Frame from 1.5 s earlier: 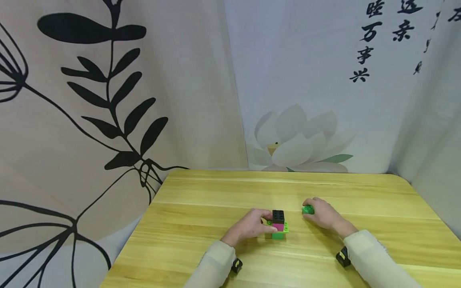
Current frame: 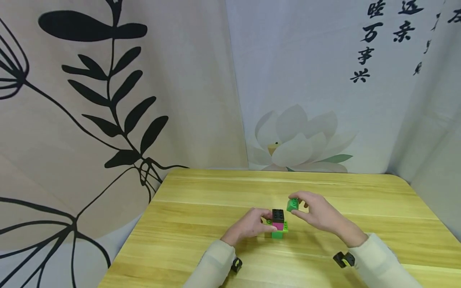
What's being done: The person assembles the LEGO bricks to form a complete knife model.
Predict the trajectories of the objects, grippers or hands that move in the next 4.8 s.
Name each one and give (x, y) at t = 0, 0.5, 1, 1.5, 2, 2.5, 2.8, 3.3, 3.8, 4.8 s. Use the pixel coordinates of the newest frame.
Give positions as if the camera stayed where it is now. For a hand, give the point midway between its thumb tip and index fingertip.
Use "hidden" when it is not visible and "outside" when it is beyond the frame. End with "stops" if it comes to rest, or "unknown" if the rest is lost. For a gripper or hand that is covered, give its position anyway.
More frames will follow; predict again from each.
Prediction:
green curved LEGO brick: (292, 205) (283, 209) (279, 211) stops
right hand: (285, 206) (277, 208) (272, 211) stops

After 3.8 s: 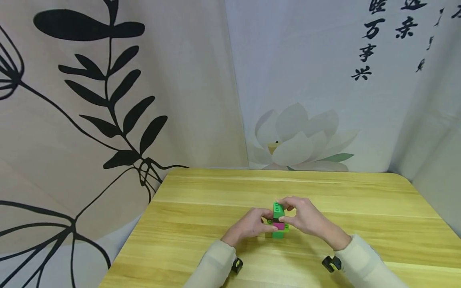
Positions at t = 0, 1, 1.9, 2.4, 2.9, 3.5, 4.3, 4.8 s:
green curved LEGO brick: (278, 210) (278, 211) (278, 210) (278, 211) (279, 211) (280, 200) (280, 193) (279, 192)
multicolored LEGO knife assembly: (278, 225) (278, 225) (278, 226) (278, 227) (279, 227) (280, 220) (280, 215) (280, 213)
left hand: (274, 225) (274, 225) (274, 226) (274, 227) (273, 227) (273, 218) stops
right hand: (273, 212) (273, 213) (273, 213) (275, 216) (278, 224) (278, 218) (279, 215) (279, 213)

